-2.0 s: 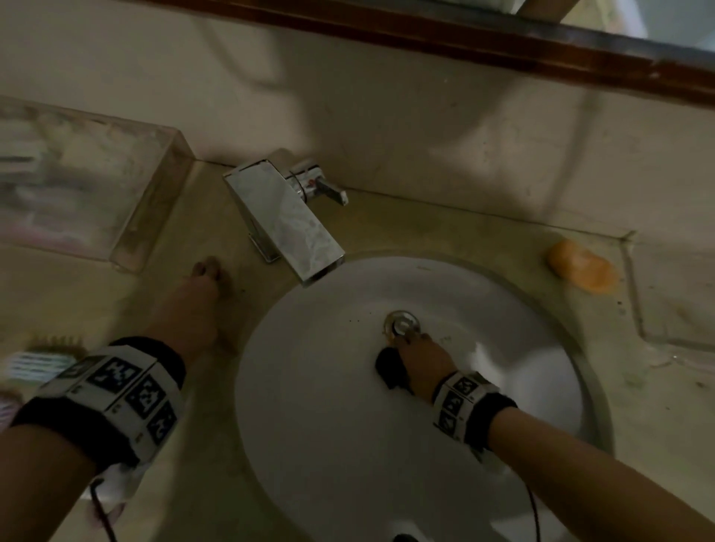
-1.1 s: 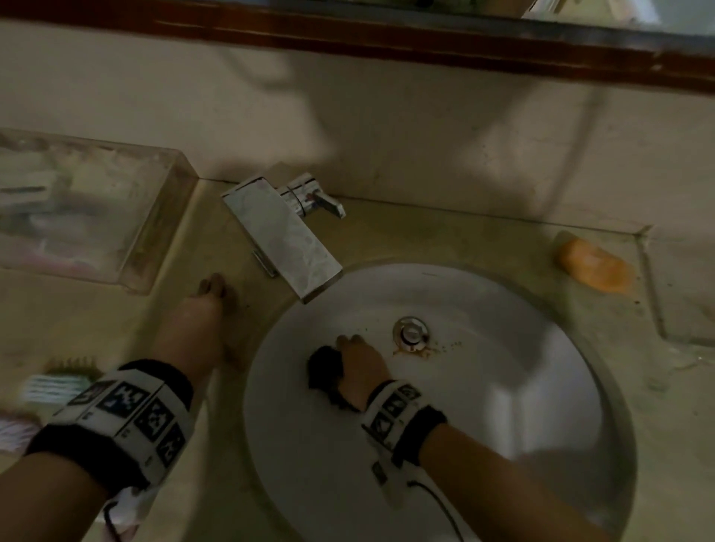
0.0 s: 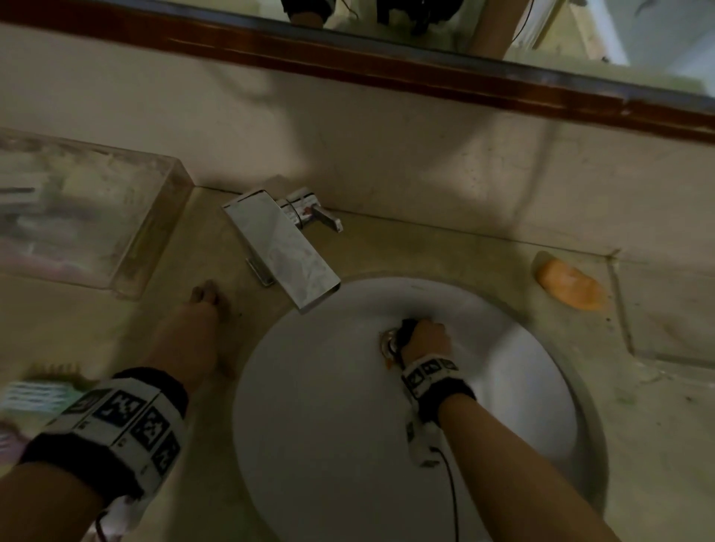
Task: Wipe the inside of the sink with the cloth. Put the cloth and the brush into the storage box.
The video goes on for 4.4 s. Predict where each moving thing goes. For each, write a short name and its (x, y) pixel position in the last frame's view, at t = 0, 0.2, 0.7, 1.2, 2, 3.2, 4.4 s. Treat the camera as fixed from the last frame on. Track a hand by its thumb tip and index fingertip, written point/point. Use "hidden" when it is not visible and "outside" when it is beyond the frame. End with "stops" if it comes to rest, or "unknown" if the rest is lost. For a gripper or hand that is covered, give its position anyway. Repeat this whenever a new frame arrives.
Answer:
black cloth: (406, 335) (438, 342) (398, 357) (359, 391) (388, 389) (525, 432) outside
left hand: (207, 334)/(202, 309) (216, 343)/(210, 291) (218, 352)/(207, 277) (211, 349)/(204, 307) (296, 363)/(301, 362) (472, 384)/(505, 418) outside/(709, 260)
right hand: (405, 332)/(409, 341) (438, 333)/(444, 358) (408, 335)/(415, 351) (367, 394)/(365, 365) (393, 390)/(404, 366) (538, 447)/(550, 404) outside/(714, 288)

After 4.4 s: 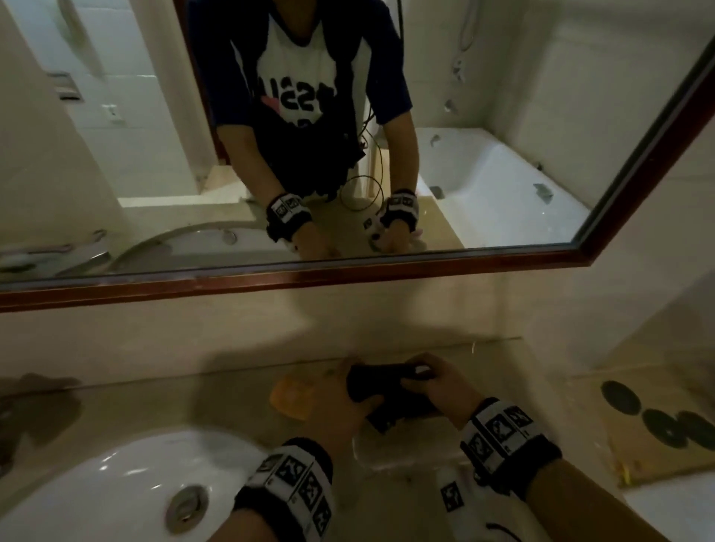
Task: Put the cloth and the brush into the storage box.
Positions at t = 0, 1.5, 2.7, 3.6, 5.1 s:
black cloth: (389, 390) (399, 436) (403, 432) stops
teal scrub brush: outside outside outside (442, 387) (451, 376)
pink scrub brush: hidden hidden outside (504, 369) (480, 355)
left hand: (382, 386)/(364, 354) (374, 452)/(377, 423) outside (437, 377)/(416, 344) (408, 369)/(409, 344)
right hand: (396, 379)/(400, 368) (439, 430)/(429, 390) outside/(547, 509) (510, 386)/(508, 375) (478, 368)/(477, 350)

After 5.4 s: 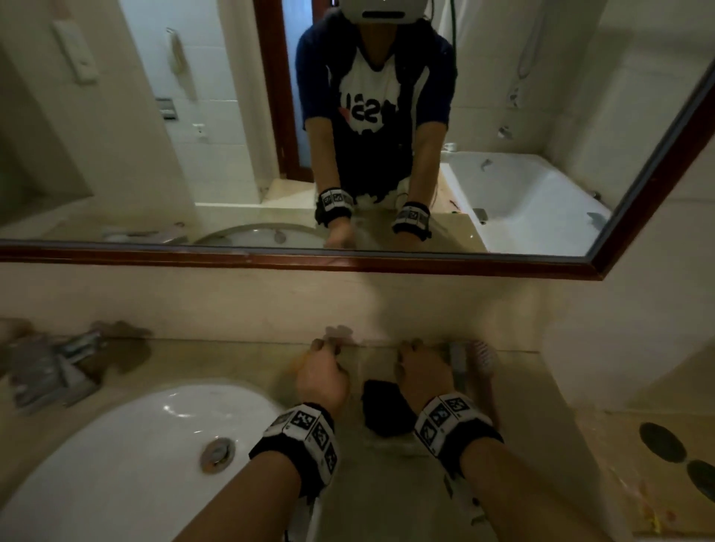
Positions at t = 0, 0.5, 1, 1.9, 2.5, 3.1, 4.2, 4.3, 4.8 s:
orange soap bar: (317, 370) (316, 368) (330, 359) (384, 364) hidden hidden hidden hidden (377, 362)
left hand: (332, 364)/(340, 343) (308, 383)/(308, 339) (325, 369)/(319, 339) (367, 359)/(368, 347) (206, 386)/(231, 364) outside outside outside outside
right hand: (398, 363)/(401, 351) (328, 371)/(334, 361) (334, 362)/(348, 357) (397, 360)/(400, 355) (298, 358)/(310, 355) outside outside outside outside

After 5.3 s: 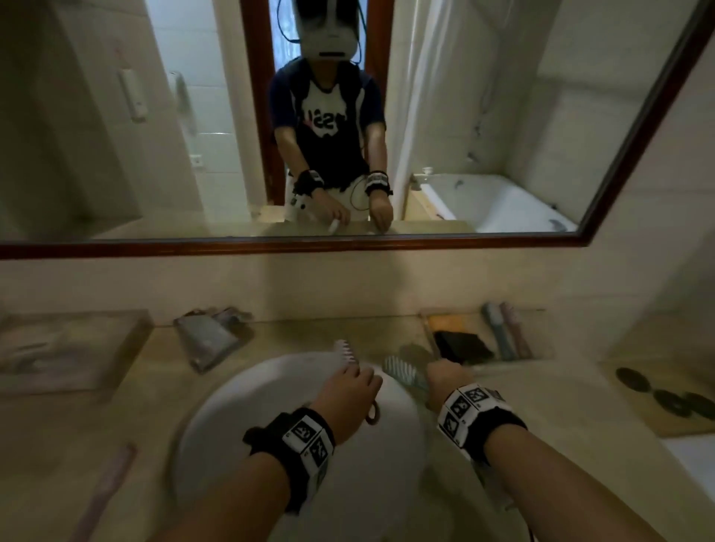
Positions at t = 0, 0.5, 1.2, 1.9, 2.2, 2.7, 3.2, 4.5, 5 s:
green scrub brush: (410, 375) (507, 310) (488, 321) stops
pink scrub brush: (353, 367) (451, 313) (448, 328) (466, 327) (464, 328) (468, 327) (472, 325) stops
pink scrub brush: (105, 492) hidden hidden hidden hidden hidden hidden hidden (113, 467)
left hand: (358, 397)/(373, 379) (482, 332)/(479, 320) (478, 339)/(476, 320) (474, 322)/(480, 323) (473, 326)/(477, 320) (476, 319)/(482, 331) (472, 318)/(479, 324) (201, 384)/(197, 400) (112, 446)/(100, 463)
right hand: (431, 393)/(432, 382) (509, 328)/(514, 325) (500, 336)/(500, 337) (504, 337)/(507, 338) (504, 336)/(506, 336) (521, 322)/(524, 326) (520, 325)/(524, 337) (274, 346)/(282, 354) (201, 399)/(216, 398)

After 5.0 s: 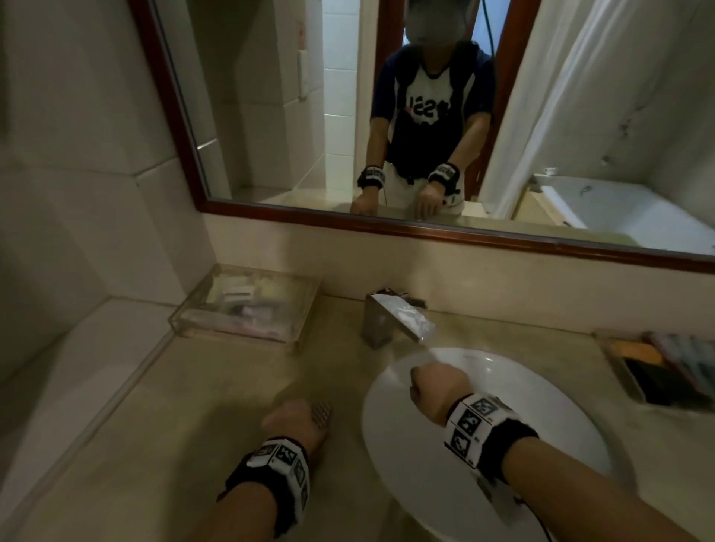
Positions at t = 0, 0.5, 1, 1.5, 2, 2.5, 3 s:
pink scrub brush: (320, 418) (342, 408) (428, 427) (578, 405) outside (698, 388) (712, 400)
left hand: (329, 401)/(309, 412) (355, 409)/(340, 410) (452, 411)/(434, 393) (597, 383)/(561, 366) (686, 370)/(661, 365) (671, 382)/(658, 364) (671, 383)/(660, 368)
right hand: (414, 378)/(420, 380) (424, 394)/(433, 394) (458, 401)/(469, 404) (589, 426)/(608, 441) outside outside outside

